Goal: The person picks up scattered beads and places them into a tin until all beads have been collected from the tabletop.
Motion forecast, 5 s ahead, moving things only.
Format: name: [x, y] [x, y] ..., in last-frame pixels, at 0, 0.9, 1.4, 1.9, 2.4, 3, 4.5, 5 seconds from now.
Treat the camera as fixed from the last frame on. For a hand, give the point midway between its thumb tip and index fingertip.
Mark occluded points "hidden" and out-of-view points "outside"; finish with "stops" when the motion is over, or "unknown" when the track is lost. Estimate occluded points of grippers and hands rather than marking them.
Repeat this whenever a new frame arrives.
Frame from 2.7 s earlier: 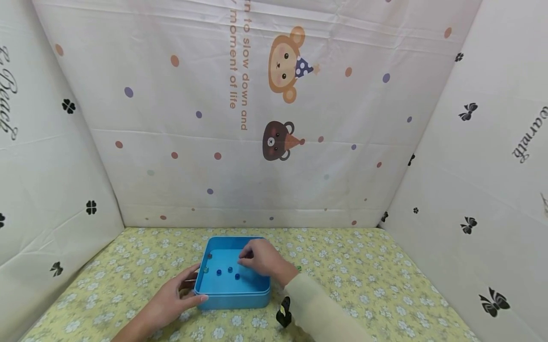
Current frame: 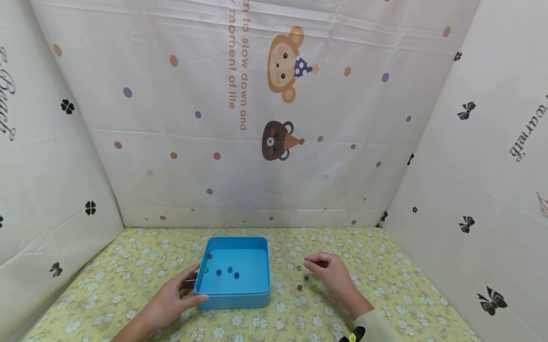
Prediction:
yellow-green glass bead: [314, 287] [314, 287] [314, 287] [314, 286] [314, 286] [314, 285] [305, 276] [297, 270]
right hand: [305, 264] [314, 280] [315, 287] [315, 291] [315, 292] [315, 292] [305, 281] [297, 276]

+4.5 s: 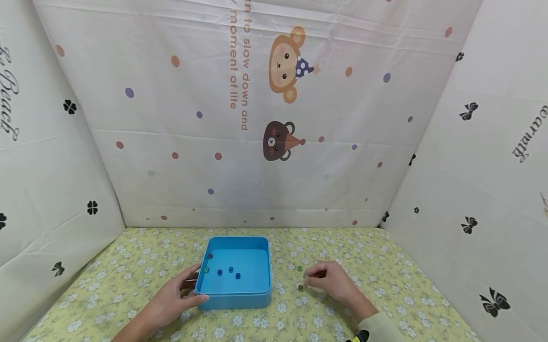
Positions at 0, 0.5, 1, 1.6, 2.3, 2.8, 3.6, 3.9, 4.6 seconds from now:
yellow-green glass bead: [306, 276] [298, 271] [292, 268] [285, 264] [278, 261] [271, 258] [260, 257] [255, 258] [248, 258]
right hand: [306, 281] [298, 276] [292, 272] [286, 267] [278, 263] [271, 261] [259, 262] [255, 262] [247, 262]

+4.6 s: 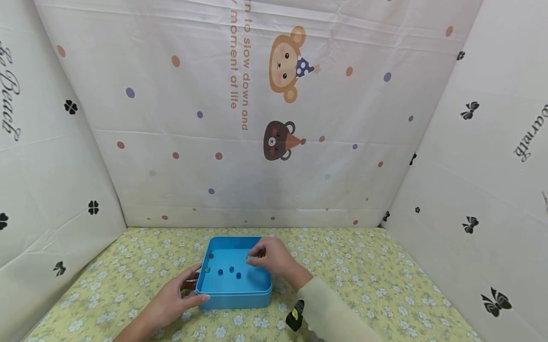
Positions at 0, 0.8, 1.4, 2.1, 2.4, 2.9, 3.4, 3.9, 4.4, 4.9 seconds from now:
yellow-green glass bead: [248, 257] [242, 260] [239, 262] [239, 265] [237, 269] stops
right hand: [247, 262] [241, 265] [238, 267] [238, 267] [240, 263] [257, 256] [276, 256] [293, 261] [305, 265] [308, 272]

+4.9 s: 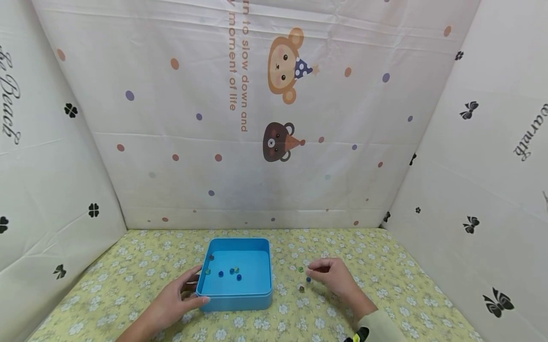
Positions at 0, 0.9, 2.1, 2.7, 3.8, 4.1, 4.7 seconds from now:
right hand: [308, 273] [308, 282] [309, 286] [309, 285] [309, 284] [310, 284] [310, 279]

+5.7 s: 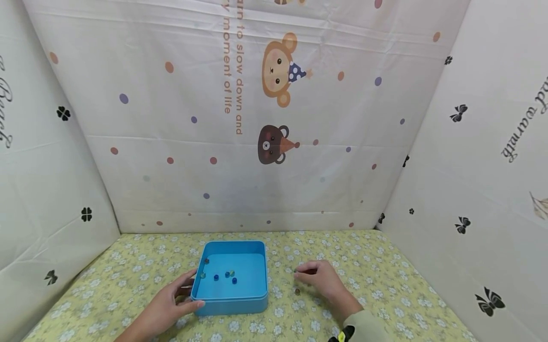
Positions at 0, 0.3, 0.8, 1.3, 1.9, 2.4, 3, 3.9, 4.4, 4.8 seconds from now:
blue glass bead: [295, 271] [291, 269] [283, 265] [274, 263] [265, 262] [258, 261] [252, 260] [241, 263] [236, 261] [232, 261]
right hand: [295, 277] [291, 274] [284, 268] [274, 266] [265, 265] [258, 263] [250, 265] [239, 270] [233, 268] [229, 267]

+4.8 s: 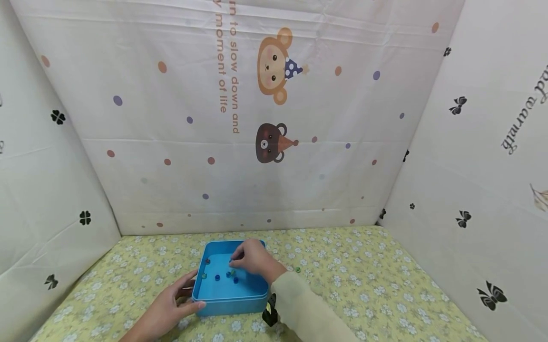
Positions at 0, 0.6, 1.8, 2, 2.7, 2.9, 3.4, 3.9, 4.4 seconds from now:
right hand: [229, 267] [227, 270] [232, 261] [236, 260] [250, 254] [257, 254] [273, 258] [288, 263] [295, 268]

